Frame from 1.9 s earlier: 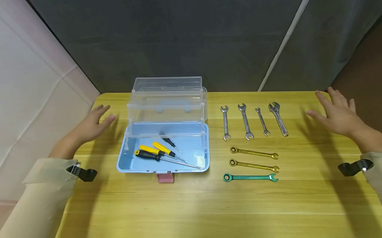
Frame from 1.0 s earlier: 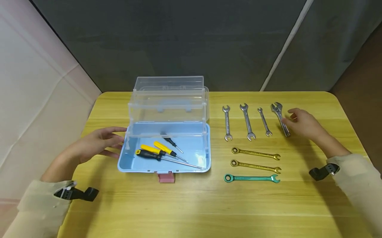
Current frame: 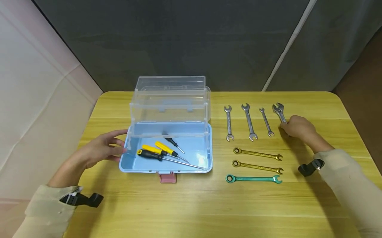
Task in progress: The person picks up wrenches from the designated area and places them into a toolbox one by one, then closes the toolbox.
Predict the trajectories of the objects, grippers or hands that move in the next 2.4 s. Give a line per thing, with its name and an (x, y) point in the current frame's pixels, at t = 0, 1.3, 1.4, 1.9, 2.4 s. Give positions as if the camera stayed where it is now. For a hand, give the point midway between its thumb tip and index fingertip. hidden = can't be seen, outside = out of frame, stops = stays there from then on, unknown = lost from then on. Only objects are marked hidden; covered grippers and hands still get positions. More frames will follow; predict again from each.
silver adjustable wrench: (283, 119) (284, 113) (284, 111) (278, 99) (261, 83)
right hand: (275, 130) (275, 113) (275, 112) (268, 101) (252, 86)

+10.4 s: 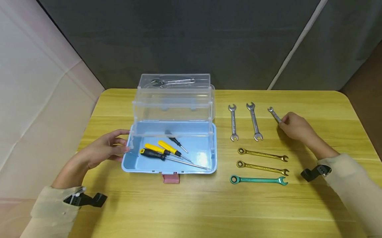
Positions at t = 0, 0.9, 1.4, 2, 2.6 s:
small silver open-end wrench: (278, 120) (280, 111) (279, 104) (267, 91) (247, 82)
right hand: (271, 123) (273, 112) (272, 105) (261, 92) (241, 85)

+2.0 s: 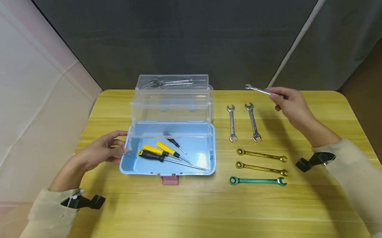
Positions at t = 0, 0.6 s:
small silver open-end wrench: (266, 92) (245, 83)
right hand: (259, 92) (239, 85)

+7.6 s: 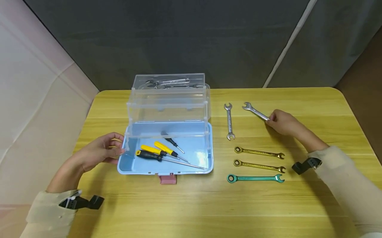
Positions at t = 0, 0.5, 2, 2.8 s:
large silver open-end wrench: (261, 115) (262, 113) (257, 95) (228, 83)
right hand: (260, 122) (257, 116) (254, 97) (228, 84)

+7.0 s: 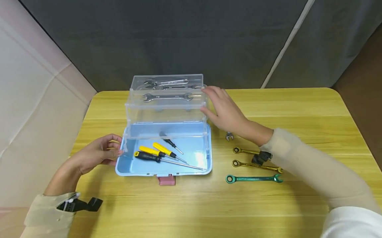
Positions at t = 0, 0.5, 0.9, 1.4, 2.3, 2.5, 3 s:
medium silver open-end wrench: (229, 124) (228, 123) (228, 122) (237, 118) (241, 115) (243, 115) (246, 113)
right hand: (193, 100) (209, 118) (217, 126) (236, 126) (237, 122) (238, 118) (241, 116)

